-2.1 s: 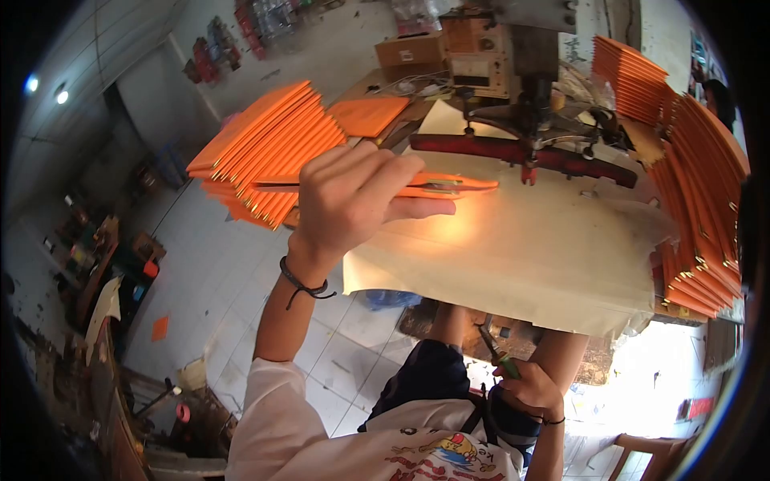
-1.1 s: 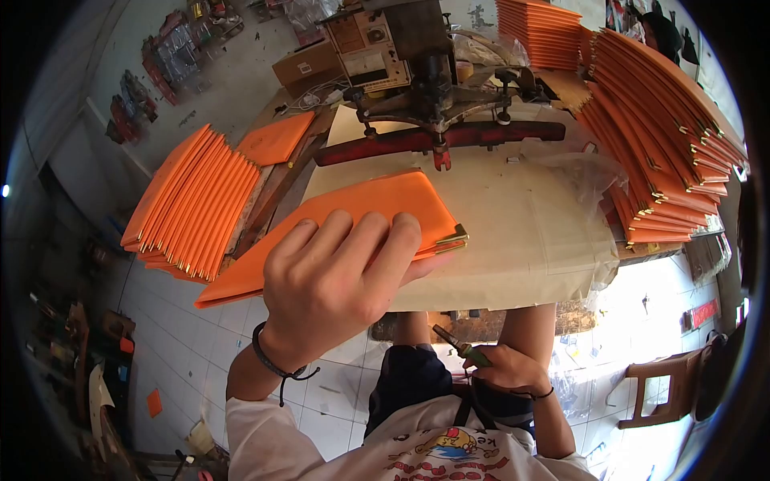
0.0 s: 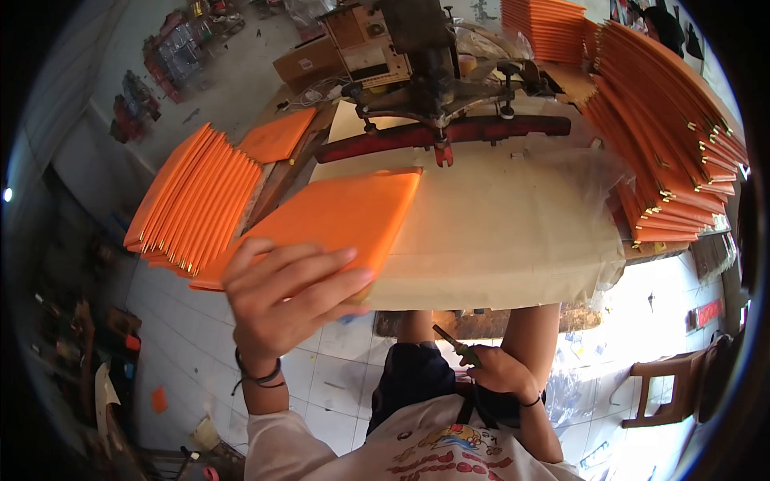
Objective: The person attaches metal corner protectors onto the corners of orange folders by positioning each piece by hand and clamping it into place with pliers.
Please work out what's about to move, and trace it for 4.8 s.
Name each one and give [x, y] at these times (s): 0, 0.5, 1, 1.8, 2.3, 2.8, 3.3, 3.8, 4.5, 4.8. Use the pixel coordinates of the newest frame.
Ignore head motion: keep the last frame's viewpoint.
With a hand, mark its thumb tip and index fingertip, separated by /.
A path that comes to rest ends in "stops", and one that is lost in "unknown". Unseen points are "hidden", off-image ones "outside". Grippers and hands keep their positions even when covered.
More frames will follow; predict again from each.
orange folder with gold corner: [325, 226] [310, 247] [317, 249] [346, 267] [376, 253] [379, 244] stops
green-handled pliers: [462, 349] [452, 362] [439, 363] [443, 356] stops
left hand: [368, 309]/[357, 277] [253, 343]/[243, 335] [288, 364]/[277, 321] [263, 331]/[266, 317] [319, 283]/[327, 279] [312, 276]/[312, 309] [95, 245]/[98, 228] [129, 221]/[147, 214] [145, 225]/[138, 223] [152, 231]/[129, 228]
right hand: [469, 372]/[464, 359] [461, 378]/[455, 362] [443, 381]/[440, 369] [440, 371]/[441, 360] [440, 366]/[445, 364] stops

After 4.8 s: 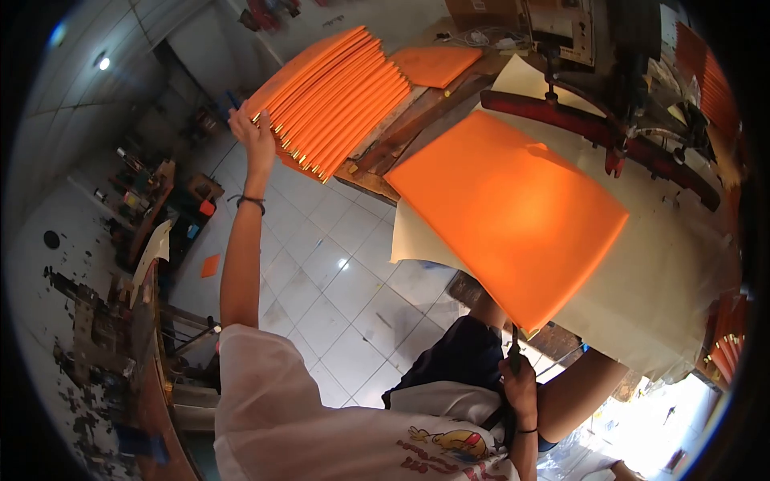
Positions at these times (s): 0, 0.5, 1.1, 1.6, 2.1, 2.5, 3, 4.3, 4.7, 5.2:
orange folder with gold corner: [510, 214] [510, 212] [514, 204] [510, 198] [474, 109] [480, 92] [475, 63] [525, 179] [521, 174] [514, 178]
left hand: [271, 112]/[244, 103] [535, 308]/[577, 293] [538, 283]/[572, 297] [527, 273]/[555, 259] [432, 140]/[417, 107] [418, 94]/[398, 69] [432, 11]/outside [514, 201]/[550, 185] [514, 217]/[541, 205] [497, 207]/[514, 183]
right hand: [502, 362]/[508, 362] [505, 362]/[510, 362] [506, 362]/[512, 359] [509, 364]/[514, 360] [508, 363]/[512, 362] [508, 363]/[514, 358] [506, 363]/[512, 358] [508, 361]/[513, 356] [506, 359]/[512, 351] [503, 355]/[512, 345]

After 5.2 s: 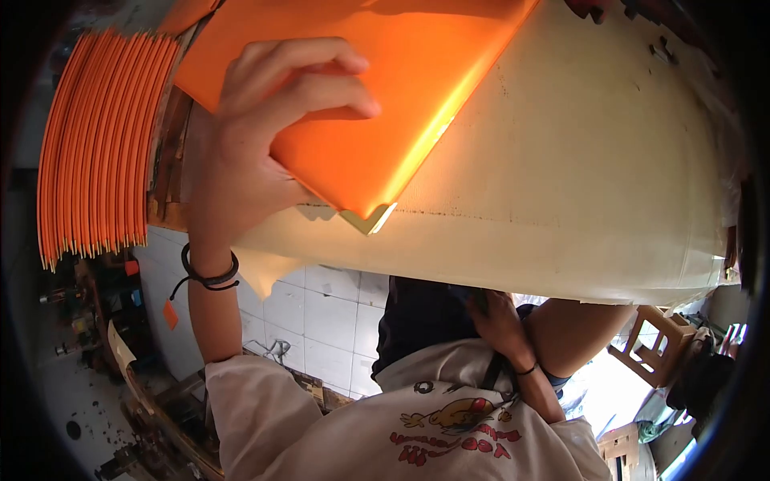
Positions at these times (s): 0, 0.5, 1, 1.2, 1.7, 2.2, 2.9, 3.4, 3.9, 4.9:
orange folder with gold corner: [361, 78] [351, 93] [342, 110] [344, 111] [344, 112] [338, 105] [335, 88] stops
left hand: [348, 161]/[354, 105] [352, 156]/[351, 99] [355, 162]/[354, 101] [354, 180]/[354, 104] [347, 192]/[356, 104] [331, 207]/[341, 104] [469, 363]/[451, 248] [457, 342]/[400, 249] [463, 338]/[377, 247] [449, 343]/[363, 245]
right hand: [471, 302]/[476, 282] [468, 310]/[467, 298] [475, 315]/[472, 305] [474, 314]/[472, 304] [473, 312]/[472, 303] [464, 303]/[464, 290] [459, 307]/[462, 284] [463, 303]/[465, 290] [467, 300]/[471, 292] [463, 305]/[469, 296]

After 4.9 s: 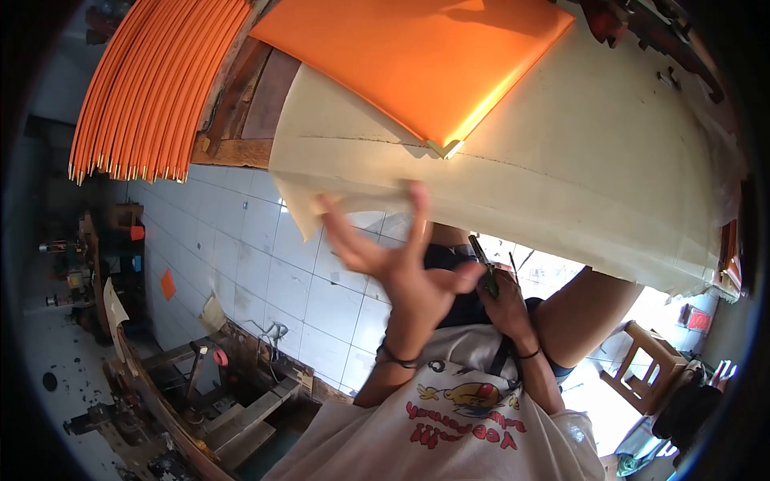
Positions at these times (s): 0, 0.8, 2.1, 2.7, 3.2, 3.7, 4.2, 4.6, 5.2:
orange folder with gold corner: [415, 54] [415, 54] [420, 29] [413, 24] [415, 30] [420, 46] [422, 53] [406, 54] [406, 54]
green-handled pliers: [486, 268] [486, 271] [487, 278] [484, 280] [482, 289] [488, 292] [482, 288] [475, 283] [479, 289]
left hand: [493, 274]/[424, 187] [367, 308]/[473, 253] [460, 132]/[440, 46] [448, 160]/[450, 87] [485, 175]/[488, 119] [520, 207]/[544, 189] [277, 61]/[272, 46] [250, 98]/[240, 80] [238, 97]/[232, 82]
right hand: [481, 286]/[486, 280] [486, 293]/[489, 286] [481, 295]/[487, 279] [479, 299]/[488, 286] [478, 306]/[485, 287] [483, 308]/[489, 289] [482, 309]/[488, 289] [477, 305]/[482, 279] [478, 311]/[484, 285]

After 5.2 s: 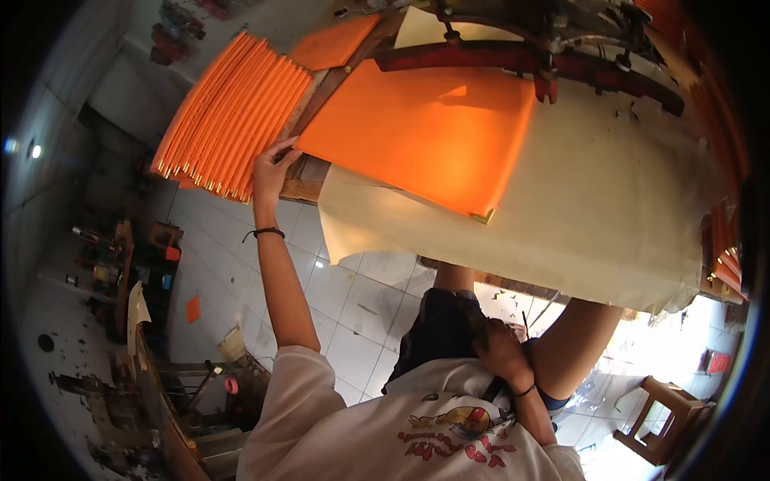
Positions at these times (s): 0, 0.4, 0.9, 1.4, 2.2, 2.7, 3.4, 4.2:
orange folder with gold corner: [421, 130] [420, 131] [422, 131] [434, 127] [432, 144] [433, 169] [444, 162] [438, 165]
green-handled pliers: [476, 325] [474, 325] [476, 329] [478, 325] [478, 324] [476, 325] [555, 347] [575, 350]
left hand: [300, 149]/[295, 137] [296, 140]/[292, 130] [295, 140]/[293, 130] [357, 172]/[348, 117] [391, 205]/[395, 187] [461, 254]/[467, 229] [546, 247]/[551, 230] [549, 245]/[557, 226]
right hand: [474, 343]/[481, 321] [474, 345]/[482, 323] [474, 344]/[482, 325] [477, 344]/[484, 327] [477, 348]/[485, 329] [475, 349]/[482, 326] [528, 373]/[538, 373] [561, 364]/[556, 369]

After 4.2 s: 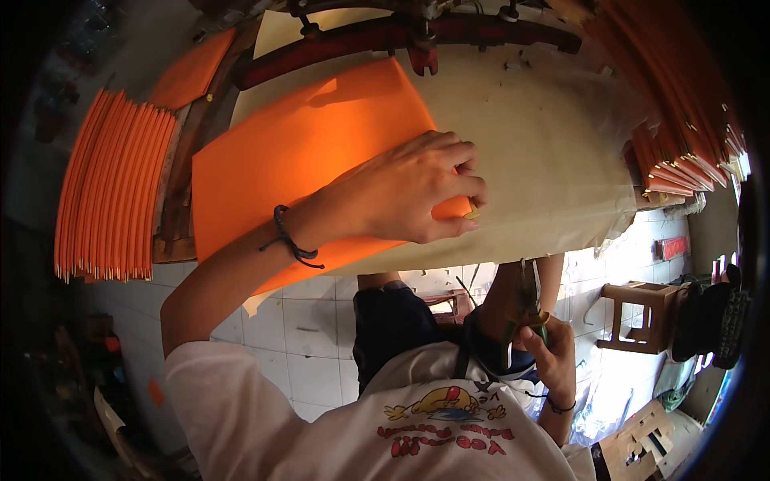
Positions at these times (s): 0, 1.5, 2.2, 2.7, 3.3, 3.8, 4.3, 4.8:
orange folder with gold corner: [322, 174] [305, 193] [302, 185] stops
green-handled pliers: [531, 310] [523, 257] [487, 252] [493, 254] [494, 255] [492, 253] [488, 255] [484, 253]
left hand: [469, 225]/[470, 203] [432, 211]/[434, 192] [425, 207]/[428, 190] [422, 209]/[424, 191] [419, 207]/[427, 194] stops
right hand: [522, 329]/[518, 333] [509, 306]/[512, 296] [489, 295]/[486, 282] [493, 298]/[492, 287] [491, 291]/[497, 265] [492, 284]/[505, 283] [486, 291]/[495, 281] [479, 291]/[481, 285]

